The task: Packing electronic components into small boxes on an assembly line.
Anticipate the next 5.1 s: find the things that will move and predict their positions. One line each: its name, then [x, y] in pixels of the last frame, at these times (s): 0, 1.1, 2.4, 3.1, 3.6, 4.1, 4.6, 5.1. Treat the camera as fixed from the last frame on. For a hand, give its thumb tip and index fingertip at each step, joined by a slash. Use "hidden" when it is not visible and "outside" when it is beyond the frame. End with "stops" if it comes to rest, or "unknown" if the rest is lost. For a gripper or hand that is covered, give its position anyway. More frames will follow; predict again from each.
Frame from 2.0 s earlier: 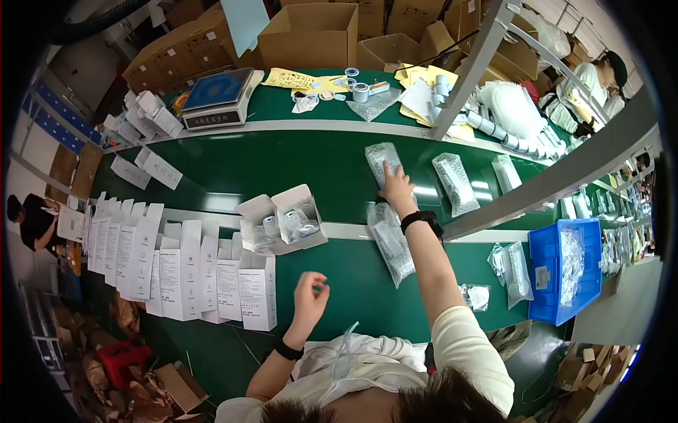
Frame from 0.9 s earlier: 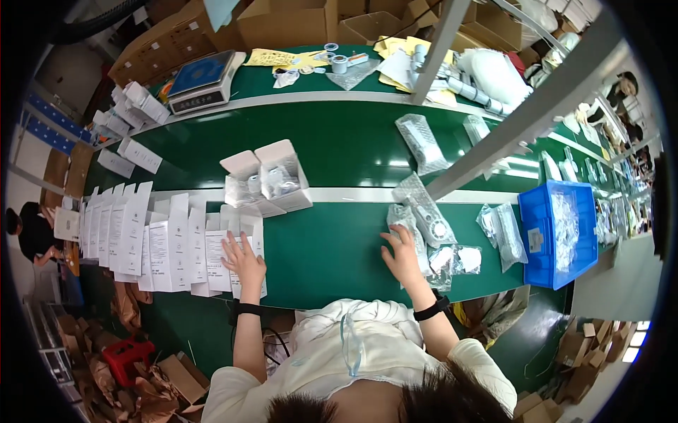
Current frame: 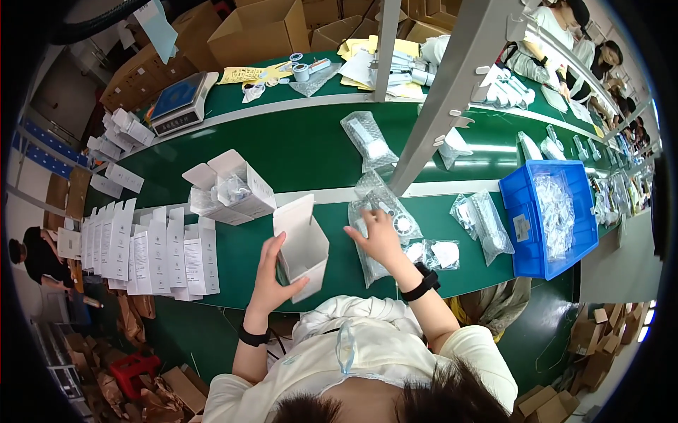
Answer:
small white carton: [302, 249] [292, 232] [323, 226] [322, 220] [329, 224] [319, 176] [247, 204] [248, 202]
small white carton: [201, 260] [201, 260] [201, 260] [201, 260] [201, 260] [201, 260] [201, 261] [161, 260]
bubble-wrapped handheld fan: [371, 249] [297, 235] [327, 231] hidden hidden hidden hidden hidden
small clear accessory bag: [463, 213] [463, 213] [462, 209] [327, 227] [331, 225] [320, 176] [248, 208] [241, 205]
left hand: [307, 282]/[283, 235] [317, 250]/[283, 243] [328, 250]/[305, 229] [314, 224]/[308, 222] [319, 224]/[313, 222] [221, 227]/[204, 222] [196, 233]/[181, 220] [167, 265]/[134, 249]
right hand: [352, 246]/[354, 209] [312, 219]/[305, 201] [462, 221]/[463, 206] [326, 237]/[332, 228] [339, 260]/[341, 238] [312, 205]/[322, 168] [255, 230]/[267, 185] [337, 187]/[339, 164]

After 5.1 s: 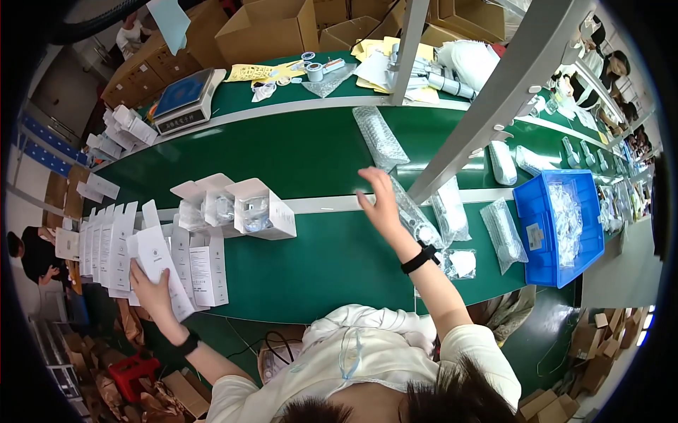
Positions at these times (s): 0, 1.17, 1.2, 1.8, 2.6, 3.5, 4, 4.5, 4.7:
small white carton: [161, 270] [357, 223] [357, 223] [344, 252] [365, 248] [363, 244] [336, 201] [299, 211] [299, 211]
small white carton: hidden [210, 275] [210, 275] [210, 275] [210, 275] [210, 275] [210, 275] [172, 282] [220, 293]
bubble-wrapped handheld fan: [379, 137] [408, 215] [409, 215] [364, 232] [362, 250] hidden hidden hidden hidden
small clear accessory bag: [460, 263] [460, 263] [460, 263] [460, 263] [455, 258] [365, 250] [337, 209] [299, 217] [299, 217]
left hand: [168, 276]/[132, 258] [358, 257]/[344, 237] [359, 257]/[344, 237] [359, 265]/[336, 252] [353, 250]/[346, 246] [350, 242]/[345, 240] [204, 247]/[175, 236] [183, 294]/[148, 288] [250, 313]/[180, 306]
right hand: [356, 196]/[359, 171] [422, 231]/[457, 218] [421, 227]/[454, 215] [367, 251]/[391, 237] [445, 264]/[451, 249] [375, 275]/[378, 254] [331, 233]/[344, 199] [383, 217]/[391, 188] [394, 224]/[397, 195]

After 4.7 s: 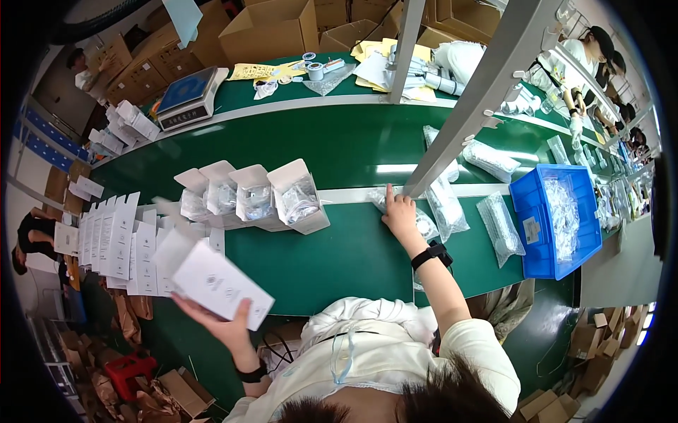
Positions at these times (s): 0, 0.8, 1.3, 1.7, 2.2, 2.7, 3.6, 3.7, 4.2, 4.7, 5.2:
small white carton: [217, 280] [383, 231] [377, 222] [371, 229] [365, 238] [354, 237] [354, 240] [351, 234] [352, 185] [345, 182] [348, 189]
bubble-wrapped handheld fan: [411, 216] [459, 231] [397, 215] [378, 230] [373, 243] [355, 239] hidden hidden hidden hidden hidden
bubble-wrapped handheld fan: [441, 153] [441, 153] [441, 153] [441, 153] [441, 153] [441, 153] [441, 153] [441, 153] [380, 147] [385, 233] [391, 244]
small clear accessory bag: [432, 263] [432, 263] [432, 263] [432, 263] [436, 266] [391, 257] [353, 253] [352, 243] [353, 190] [347, 189] [346, 194]
left hand: [246, 299]/[177, 291] [378, 257]/[375, 222] [395, 253]/[383, 228] [380, 257]/[356, 237] [364, 264]/[355, 244] [345, 240]/[339, 237] [344, 235]/[337, 233] [341, 229]/[335, 227] [350, 207]/[347, 191] [339, 216]/[345, 205] [261, 178]/[256, 155]
right hand: [389, 218]/[391, 189] [480, 219]/[495, 207] [384, 230]/[399, 209] [396, 251]/[396, 232] [418, 269]/[427, 245] [390, 255]/[412, 232] [359, 265]/[357, 246] [386, 239]/[386, 222] [382, 155]/[381, 135] [380, 250]/[389, 221] [355, 215]/[363, 166]

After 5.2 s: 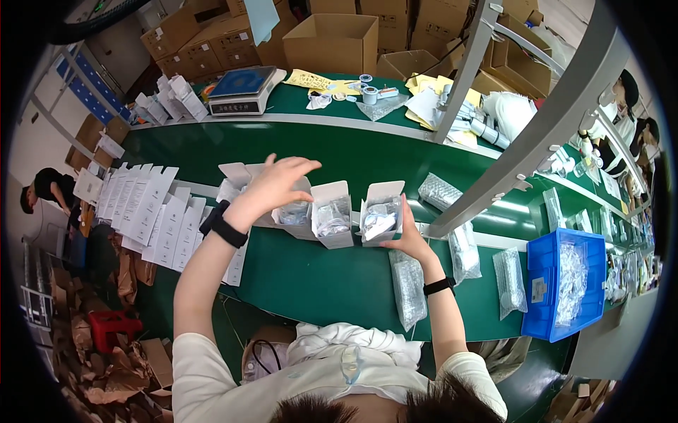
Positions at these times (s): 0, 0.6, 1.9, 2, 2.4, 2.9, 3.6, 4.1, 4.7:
small white carton: [232, 185] [232, 185] [232, 185] [232, 185] [240, 183] [258, 101] [270, 82] stops
small white carton: [265, 194] [265, 194] [265, 194] [265, 194] [272, 200] [299, 97] [291, 99] stops
small white carton: [293, 214] [285, 154] [325, 98] [325, 88] stops
small white carton: [333, 217] [335, 156] [348, 92] stops
small white carton: [381, 217] [416, 136] [405, 99] [405, 99] [405, 99] [405, 99] [405, 99] [405, 99] hidden
bubble-wrapped handheld fan: [447, 197] [447, 197] [447, 197] [447, 197] [447, 197] [447, 197] [447, 197] [378, 207] [461, 285]
small clear accessory bag: [292, 215] [281, 156] hidden hidden hidden hidden hidden hidden hidden
small clear accessory bag: [332, 221] [331, 163] [344, 83] [343, 77] [340, 79] [340, 79] [340, 79] hidden hidden
small clear accessory bag: [379, 221] [415, 132] [395, 84] [395, 84] [395, 84] [395, 84] [395, 84] hidden hidden
left hand: [307, 187]/[308, 165] [313, 121]/[307, 117] [329, 67]/[331, 54] [318, 75]/[320, 62] [237, 182]/[242, 166] [250, 88]/[255, 84] [250, 86]/[251, 67] [305, 249]/[325, 225] [448, 305]/[439, 272]
right hand: [381, 242]/[399, 199] [393, 162]/[417, 139] [373, 118]/[398, 109] [336, 148]/[351, 122] [282, 229]/[292, 187] [293, 119]/[319, 102] [319, 157]/[324, 133] [356, 213]/[363, 190] [492, 243]/[505, 226]

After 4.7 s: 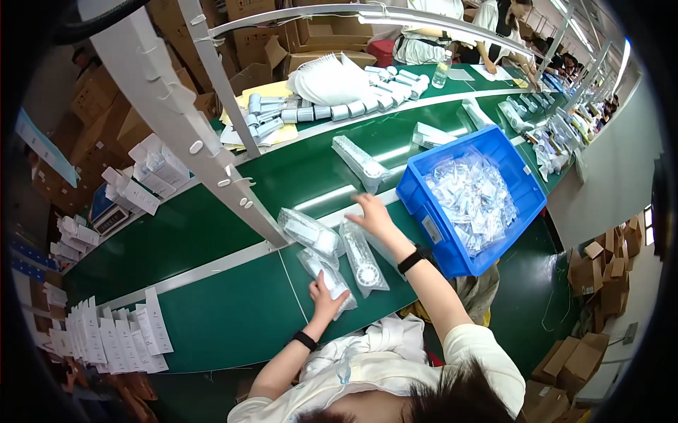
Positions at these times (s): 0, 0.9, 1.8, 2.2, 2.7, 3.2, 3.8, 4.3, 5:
bubble-wrapped handheld fan: [239, 279] [239, 279] [239, 279] [433, 265] [424, 238] [461, 232] hidden hidden hidden
bubble-wrapped handheld fan: [326, 279] [362, 271] [418, 236] stops
bubble-wrapped handheld fan: [432, 135] [432, 135] [432, 135] [414, 153] [342, 238] [403, 255] stops
bunch of clear accessory bags: hidden hidden hidden hidden hidden [498, 189] [491, 182] [519, 163] [349, 222]
left hand: [347, 294]/[318, 271] [352, 268]/[331, 248] [409, 252]/[396, 249] [398, 158]/[408, 144] [349, 241]/[335, 239] [461, 201]/[453, 189] [495, 180]/[480, 171] [523, 154]/[511, 149] [353, 232]/[331, 215]
right hand: [350, 217]/[355, 193] [472, 257]/[486, 237] [481, 256]/[492, 242] [435, 278]/[430, 261] [426, 258]/[423, 244] [516, 180]/[528, 185] [498, 186]/[494, 198] [529, 162]/[518, 161] [372, 223]/[363, 216]

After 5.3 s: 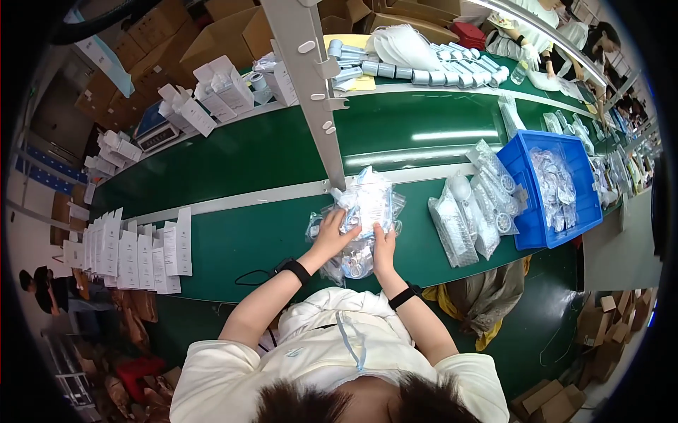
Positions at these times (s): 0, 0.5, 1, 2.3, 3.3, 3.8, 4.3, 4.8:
small white carton: [178, 245] [178, 245] [178, 245] [283, 228] [291, 217] [276, 218] [287, 207] [283, 208]
bubble-wrapped handheld fan: [450, 233] [450, 233] [450, 233] [450, 233] [450, 233] [448, 230] [435, 216] [272, 211]
bunch of clear accessory bags: [360, 222] [361, 233] [364, 223] [351, 223] [366, 233] [367, 240] stops
left hand: [359, 230]/[345, 208] [346, 243]/[327, 208] [380, 259]/[382, 226] [289, 257]/[263, 211] [299, 244]/[277, 220] [285, 238]/[259, 216] [294, 230]/[264, 209] [300, 228]/[267, 210]
right hand: [377, 227]/[383, 220] [388, 228]/[408, 202] [385, 243]/[390, 214] [296, 258]/[302, 210] [365, 204]/[370, 192] [454, 226]/[462, 216] [444, 241]/[454, 210] [312, 227]/[302, 198]

